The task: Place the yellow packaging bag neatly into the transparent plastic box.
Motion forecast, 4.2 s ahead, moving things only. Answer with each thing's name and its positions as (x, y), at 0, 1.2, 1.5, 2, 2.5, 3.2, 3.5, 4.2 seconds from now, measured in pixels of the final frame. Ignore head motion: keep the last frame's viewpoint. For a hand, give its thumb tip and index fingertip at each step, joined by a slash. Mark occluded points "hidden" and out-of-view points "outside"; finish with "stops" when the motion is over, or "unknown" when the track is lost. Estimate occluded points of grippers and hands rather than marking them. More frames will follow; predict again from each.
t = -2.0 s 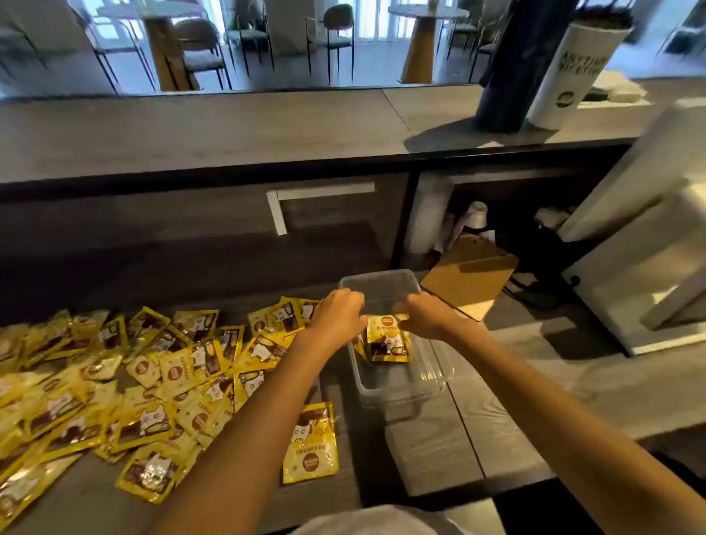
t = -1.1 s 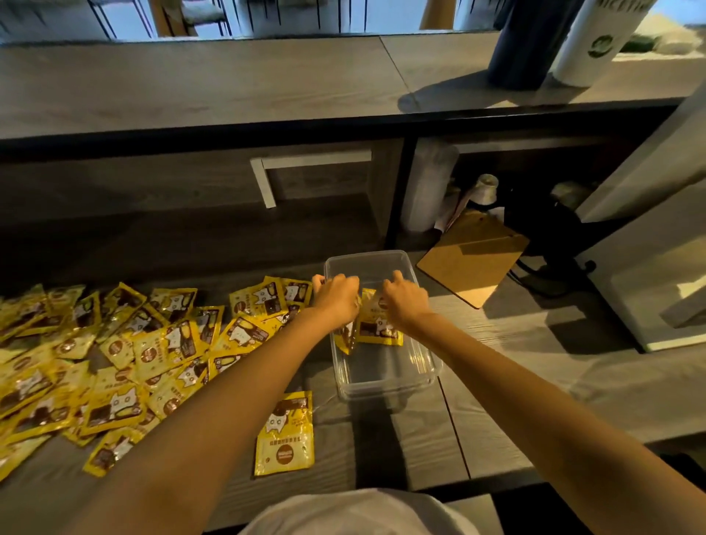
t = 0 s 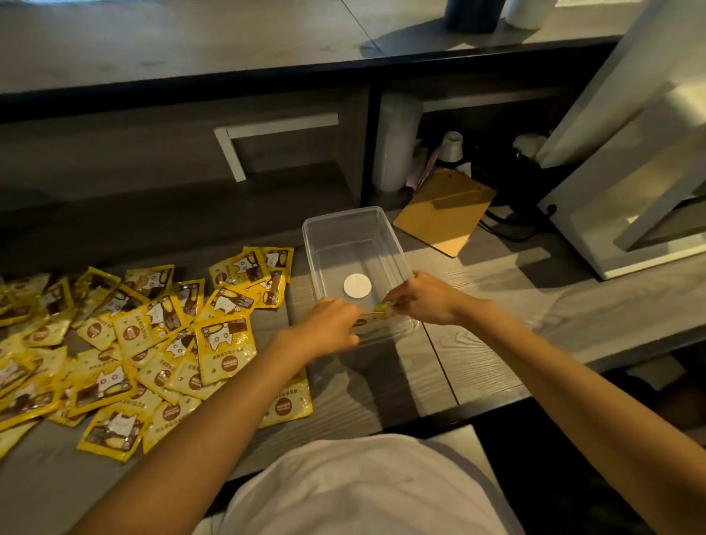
yellow packet: (359, 323) (357, 299) (356, 298) (355, 298) (355, 298) hidden hidden hidden
yellow packet: (382, 315) (377, 291) (395, 287) (395, 287) (395, 287) hidden hidden hidden
yellow packet: (287, 399) (287, 399) (287, 399) (278, 381) (297, 368) (309, 216) (371, 219) (380, 276)
yellow packet: (225, 346) (225, 346) (225, 346) (225, 346) (224, 319) (248, 229) (339, 230) (359, 281)
left hand: (362, 336)/(363, 323) (351, 288)/(355, 260) (252, 294)/(254, 277) (238, 360)/(192, 342) (223, 342)/(203, 333) (229, 220)/(231, 213) (325, 222)/(332, 211) (362, 278)/(363, 282)
right hand: (394, 302)/(384, 305) (381, 278)/(373, 267) (305, 302)/(292, 290) (281, 378)/(273, 325) (286, 376)/(269, 335) (316, 194)/(310, 184) (380, 206)/(382, 195) (387, 262)/(383, 268)

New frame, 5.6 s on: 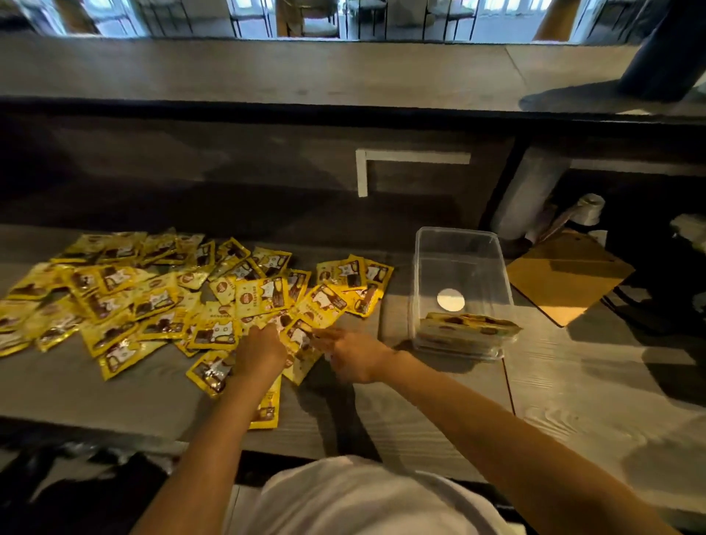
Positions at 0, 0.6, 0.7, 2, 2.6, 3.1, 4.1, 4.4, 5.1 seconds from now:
yellow packet: (300, 347) (368, 335) (368, 341) (486, 242) (501, 303) (495, 316) hidden hidden hidden
yellow packet: (268, 327) (326, 336) (330, 342) (441, 235) (466, 302) (466, 316) hidden hidden hidden
yellow packet: (319, 307) (319, 307) (319, 307) (319, 307) (319, 307) (319, 307) (319, 307) (326, 293) (351, 305)
yellow packet: hidden (261, 321) (261, 321) (261, 321) (261, 321) (261, 321) (261, 321) (276, 323) (313, 328)
left hand: (274, 339)/(270, 326) (313, 346)/(312, 346) (321, 342)/(313, 346) (418, 235)/(435, 221) (461, 309)/(462, 308) (468, 310)/(470, 303) (367, 260)/(375, 261) (292, 314)/(284, 293) (308, 320)/(300, 321)
right hand: (331, 359)/(309, 336) (368, 341)/(368, 332) (371, 348)/(357, 321) (488, 227)/(498, 245) (500, 306)/(492, 313) (493, 311)/(484, 325) (413, 274)/(408, 264) (336, 331)/(320, 300) (353, 329)/(348, 310)

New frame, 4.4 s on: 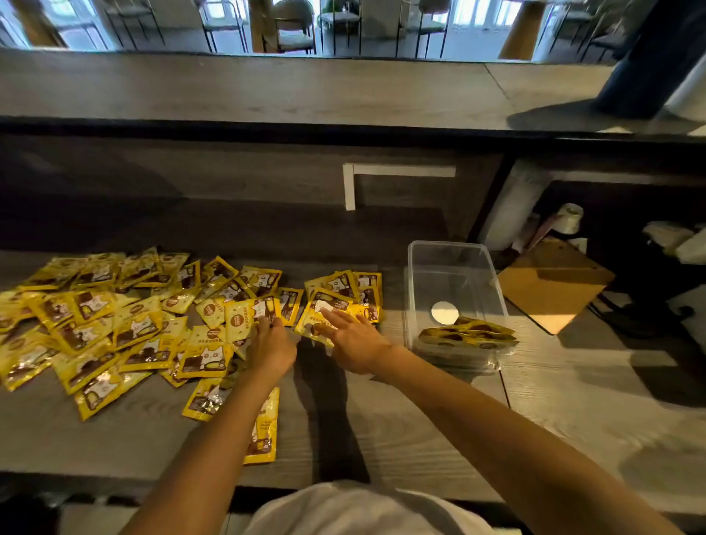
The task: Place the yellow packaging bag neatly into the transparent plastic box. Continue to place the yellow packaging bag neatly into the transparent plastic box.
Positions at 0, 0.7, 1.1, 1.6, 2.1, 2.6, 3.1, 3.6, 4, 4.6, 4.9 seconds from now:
yellow packet: (321, 313) (348, 324) (349, 344) (366, 358) (411, 254) (482, 294) (474, 318) (469, 322) hidden hidden hidden
yellow packet: (269, 346) (308, 349) (308, 361) (307, 347) (369, 245) (454, 296) (455, 320) (452, 323) hidden hidden hidden
yellow packet: (333, 287) (333, 287) (333, 287) (333, 287) (333, 287) (333, 287) (333, 287) (333, 287) (333, 287) (333, 287) (328, 319)
yellow packet: hidden hidden hidden (367, 308) (367, 308) (367, 308) (367, 308) (367, 308) (367, 308) (368, 309) (381, 318)
left hand: (286, 336)/(277, 314) (303, 342)/(294, 342) (313, 359)/(294, 316) (297, 327)/(294, 315) (349, 236)/(361, 232) (438, 287)/(453, 286) (447, 320)/(438, 340) (450, 315)/(457, 324) (401, 280)/(411, 277) (317, 338)/(328, 303) (304, 336)/(305, 329)
right hand: (333, 352)/(315, 320) (350, 349)/(342, 328) (357, 355)/(348, 316) (347, 339)/(359, 322) (427, 236)/(426, 229) (496, 291)/(484, 295) (492, 317)/(480, 322) (476, 312)/(468, 328) (456, 286)/(447, 296) (368, 349)/(364, 317) (359, 346)/(361, 333)

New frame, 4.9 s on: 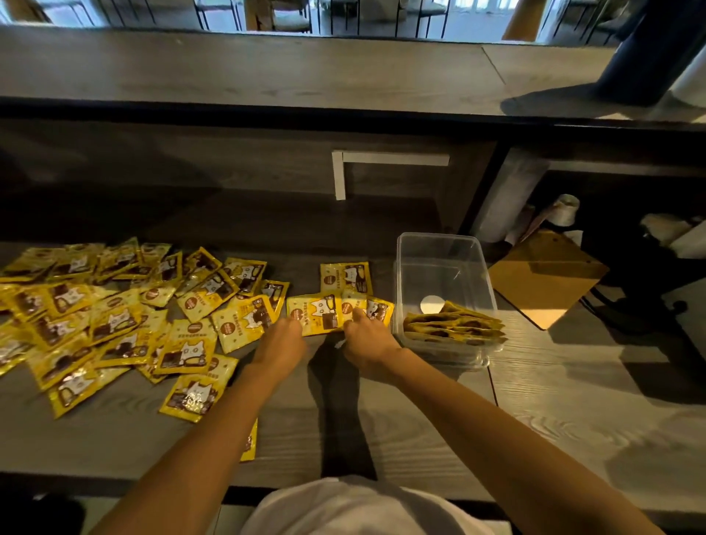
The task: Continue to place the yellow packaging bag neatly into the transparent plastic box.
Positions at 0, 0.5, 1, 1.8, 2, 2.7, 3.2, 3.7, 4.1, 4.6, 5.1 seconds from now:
yellow packet: (313, 313) (312, 329) (311, 336) (384, 236) (431, 255) (439, 309) (440, 324) hidden hidden hidden hidden
yellow packet: (367, 312) (346, 334) (355, 359) (429, 243) (470, 254) (459, 309) (460, 324) hidden hidden hidden hidden
yellow packet: (243, 322) (243, 322) (243, 322) (243, 322) (243, 322) (243, 322) (243, 322) (243, 322) (243, 322) (274, 316) (295, 334)
yellow packet: (345, 278) (345, 278) (345, 278) (345, 278) (345, 278) (345, 278) (345, 278) (345, 278) (345, 278) (345, 278) (351, 310)
left hand: (287, 331)/(290, 324) (315, 331)/(305, 343) (307, 350)/(286, 297) (367, 236)/(376, 222) (411, 254)/(425, 247) (436, 306)/(438, 314) (440, 321)/(430, 339) (414, 284)/(426, 283) (291, 301)/(281, 285) (295, 332)/(291, 316) (300, 344)/(293, 299)
right hand: (344, 341)/(347, 328) (359, 348)/(353, 317) (355, 348)/(358, 315) (444, 235)/(441, 226) (487, 250)/(484, 247) (470, 296)/(453, 301) (467, 315)/(453, 323) (462, 291)/(455, 305) (334, 302)/(330, 276) (332, 330)/(338, 295) (350, 332)/(336, 295)

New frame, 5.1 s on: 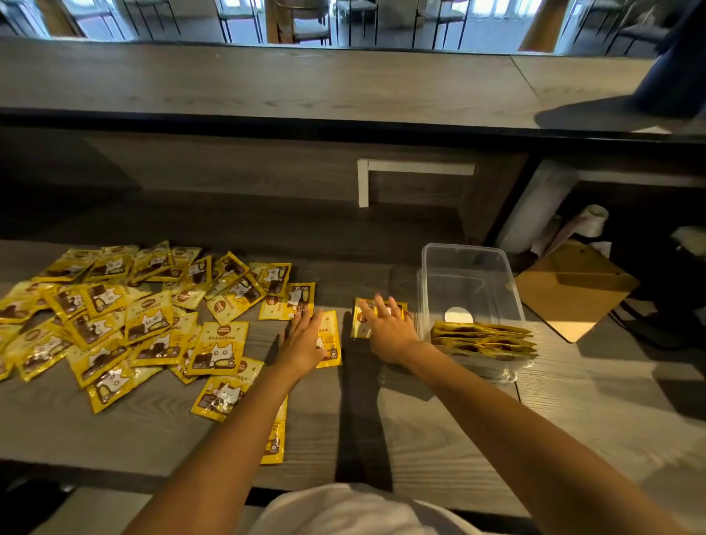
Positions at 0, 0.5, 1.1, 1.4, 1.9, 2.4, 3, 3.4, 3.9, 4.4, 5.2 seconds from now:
yellow packet: (318, 339) (315, 351) (372, 257) (451, 261) (469, 315) (462, 327) (458, 322) (459, 322) hidden hidden hidden
yellow packet: (376, 318) (373, 357) (416, 267) (487, 265) (489, 312) (485, 328) (484, 326) (484, 326) hidden hidden hidden
yellow packet: (221, 397) (221, 397) (221, 397) (221, 397) (221, 397) (221, 397) (221, 397) (221, 397) (221, 397) (250, 386) (292, 369)
yellow packet: (275, 434) (275, 434) (275, 434) (275, 434) (275, 434) (275, 434) (275, 434) (275, 434) (275, 434) (275, 434) (312, 377)
left hand: (325, 349)/(318, 304) (315, 347)/(306, 317) (358, 254)/(363, 246) (431, 256)/(444, 250) (470, 315)/(471, 313) (464, 316)/(464, 329) (461, 304)/(449, 329) (463, 303)/(450, 333) (442, 284)/(445, 288) (230, 374)/(241, 359) (292, 387)/(286, 330)
right hand: (374, 339)/(361, 302) (365, 352)/(370, 318) (423, 248)/(417, 233) (500, 258)/(494, 242) (505, 305)/(491, 305) (493, 320)/(474, 323) (488, 310)/(478, 308) (489, 310)/(487, 331) (479, 294)/(476, 306) (289, 399)/(276, 382) (325, 392)/(334, 325)

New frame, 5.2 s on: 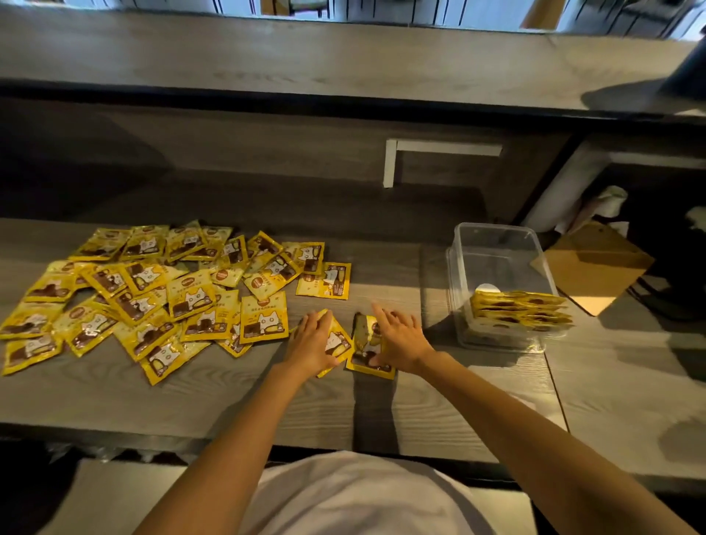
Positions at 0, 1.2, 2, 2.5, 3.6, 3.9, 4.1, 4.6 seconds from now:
yellow packet: (332, 343) (511, 252) (507, 287) (501, 290) hidden hidden hidden hidden
yellow packet: (372, 346) (531, 250) (522, 288) (521, 290) hidden hidden hidden hidden
yellow packet: (264, 317) (264, 317) (264, 317) (264, 317) (278, 314) (340, 313) (359, 318) (362, 335)
yellow packet: (324, 280) (324, 280) (324, 280) (324, 280) (331, 280) (403, 288) (413, 302) (415, 324)
left hand: (337, 359)/(326, 307) (485, 251)/(510, 247) (499, 285)/(502, 294) (494, 271)/(500, 269) (310, 327)/(294, 302) (363, 331)/(358, 304) (368, 321)/(356, 283) (374, 345)/(357, 296)
right hand: (369, 363)/(373, 301) (537, 252)/(524, 252) (530, 279)/(513, 288) (529, 275)/(514, 287) (353, 320)/(341, 291) (399, 319)/(397, 311) (410, 314)/(404, 300) (411, 323)/(404, 287)

